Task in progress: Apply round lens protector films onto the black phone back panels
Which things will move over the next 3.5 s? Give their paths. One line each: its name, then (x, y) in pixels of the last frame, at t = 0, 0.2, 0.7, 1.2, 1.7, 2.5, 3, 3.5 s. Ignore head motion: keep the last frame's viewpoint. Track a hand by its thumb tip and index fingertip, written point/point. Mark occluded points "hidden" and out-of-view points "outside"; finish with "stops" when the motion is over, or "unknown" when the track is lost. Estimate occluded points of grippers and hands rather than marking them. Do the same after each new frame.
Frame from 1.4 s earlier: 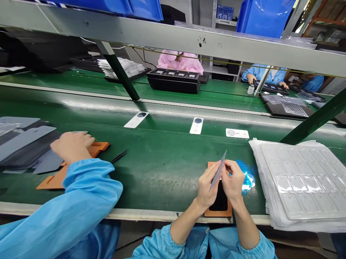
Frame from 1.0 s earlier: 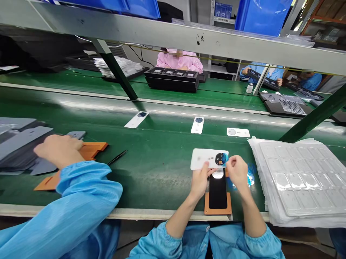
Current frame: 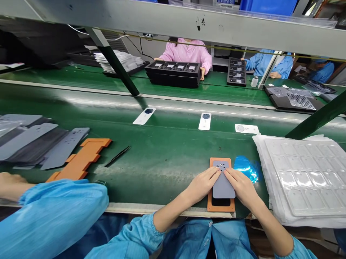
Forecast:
white phone back panel with grey inner side: (223, 180) (222, 181) (222, 186) (223, 180) (242, 173) (240, 128) (240, 121) (240, 121)
white phone back panel with grey inner side: (205, 121) (205, 121) (205, 121) (205, 121) (205, 121) (205, 121) (205, 121) (213, 111)
left hand: (215, 179)/(222, 173) (213, 178)/(220, 173) (212, 183)/(219, 175) (213, 182)/(221, 167) (235, 183)/(238, 181) (217, 150)/(216, 146) (210, 148)/(211, 148) (201, 141)/(196, 133)
right hand: (230, 180)/(223, 172) (230, 179)/(222, 172) (233, 185)/(222, 174) (233, 183)/(224, 175) (245, 174)/(237, 173) (230, 134)/(233, 133) (216, 126)/(224, 120) (215, 120)/(216, 119)

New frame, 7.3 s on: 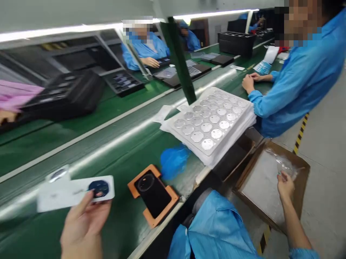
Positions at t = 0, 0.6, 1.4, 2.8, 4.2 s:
white phone back panel with grey inner side: (76, 193) (61, 226) (81, 213) (112, 205) (150, 191)
empty clear plastic tray: (269, 183) (209, 204) stops
round lens protector: (208, 145) (213, 147) (160, 167) (101, 204) hidden
left hand: (99, 190)/(85, 186) (82, 215)/(71, 215) (70, 215)/(75, 210) (84, 217)/(106, 194) (130, 206)/(134, 189)
right hand: (275, 166)/(276, 164) (210, 147)/(210, 142) (154, 171)/(151, 166) (101, 198)/(100, 200) (151, 186)/(131, 190)

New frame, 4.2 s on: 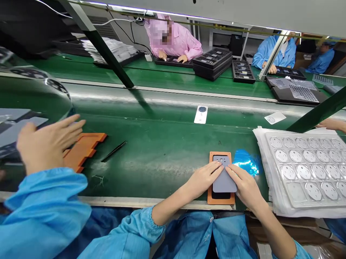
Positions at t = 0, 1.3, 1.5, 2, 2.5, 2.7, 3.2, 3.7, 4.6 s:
white phone back panel with grey inner side: (223, 174) (221, 176) (221, 174) (222, 176) (240, 171) (245, 167) (246, 108) (249, 116) (249, 116)
white phone back panel with grey inner side: (201, 114) (201, 114) (201, 114) (201, 114) (201, 114) (201, 114) (201, 114) (201, 114) (205, 134)
round lens protector: hidden hidden hidden hidden hidden hidden (237, 110) (241, 116) (241, 116)
left hand: (215, 175)/(225, 168) (212, 178)/(219, 169) (212, 179)/(220, 170) (212, 181)/(220, 165) (231, 177)/(233, 177) (229, 172)/(229, 176) (213, 144)/(211, 138) (206, 144)/(208, 144) (207, 143)/(206, 141)
right hand: (236, 178)/(225, 168) (233, 178)/(223, 169) (233, 179)/(222, 169) (234, 177)/(223, 170) (244, 170)/(244, 168) (241, 172)/(243, 166) (231, 121)/(234, 122) (209, 122)/(222, 113) (283, 158)/(281, 152)

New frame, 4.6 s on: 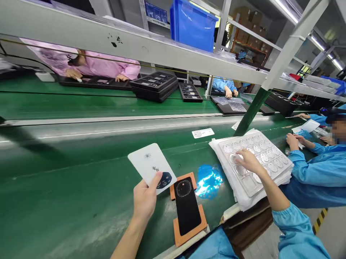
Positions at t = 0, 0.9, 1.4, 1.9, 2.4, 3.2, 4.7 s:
white phone back panel with grey inner side: (152, 168) (137, 173) (151, 174) (161, 178) (166, 177) (158, 175) (186, 204)
round lens protector: (236, 159) (184, 189) (184, 189) (184, 189) (184, 189) (184, 189) hidden
left hand: (162, 173)/(162, 171) (145, 171)/(152, 168) (165, 174)/(167, 179) (167, 179)/(175, 172) (170, 181)/(175, 171) (162, 181)/(168, 173) (178, 213)/(182, 196)
right hand: (235, 160)/(233, 156) (188, 196)/(177, 195) (180, 183)/(176, 183) (177, 172)/(175, 175) (178, 172)/(175, 174) (214, 175)/(212, 174) (198, 200)/(187, 195)

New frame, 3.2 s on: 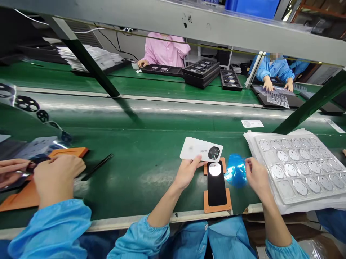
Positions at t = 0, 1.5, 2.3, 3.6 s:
white phone back panel with grey inner side: (201, 150) (216, 183) (237, 169) (247, 178)
left hand: (201, 156)/(206, 151) (208, 186)/(213, 174) (219, 176)/(218, 170) (235, 186)/(239, 186)
right hand: (246, 165)/(243, 164) (226, 182)/(217, 174) (234, 175)/(230, 171) (235, 187)/(239, 182)

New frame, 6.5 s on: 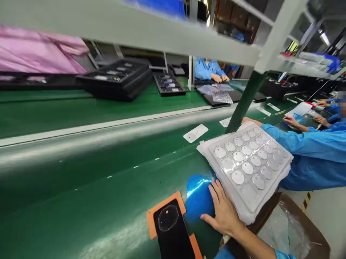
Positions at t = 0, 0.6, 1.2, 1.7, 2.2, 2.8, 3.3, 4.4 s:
pile of blue films: (199, 196) (197, 192) (205, 213) (210, 230) (213, 240) (214, 238) (215, 235) (212, 255)
right hand: (204, 212)/(208, 185) (197, 196)/(206, 171) (199, 207)/(193, 193) (202, 213)/(197, 193) (213, 227)/(202, 222) (213, 217)/(204, 204) (218, 209)/(208, 197) (223, 251)/(210, 238)

